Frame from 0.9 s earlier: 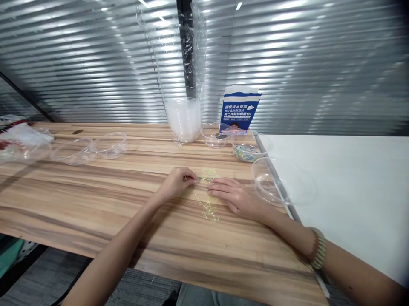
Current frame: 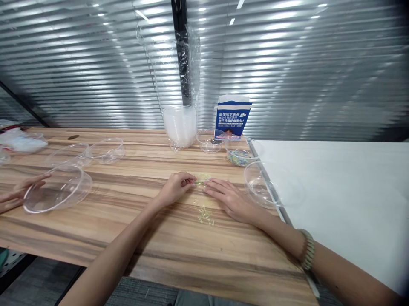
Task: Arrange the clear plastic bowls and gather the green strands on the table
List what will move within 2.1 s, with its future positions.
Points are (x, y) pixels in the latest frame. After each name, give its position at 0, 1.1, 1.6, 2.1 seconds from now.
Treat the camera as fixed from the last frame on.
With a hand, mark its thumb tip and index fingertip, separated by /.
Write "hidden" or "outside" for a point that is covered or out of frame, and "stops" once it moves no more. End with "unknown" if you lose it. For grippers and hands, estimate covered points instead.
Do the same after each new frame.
clear plastic bowl of colorful pieces: (243, 154) (249, 147) (163, 152) hidden
left hand: (195, 184)/(196, 181) (239, 153)/(236, 152) (149, 164)/(148, 162) unknown
right hand: (221, 198)/(202, 191) (215, 200)/(209, 199) (219, 201)/(207, 200) (219, 202)/(205, 202)

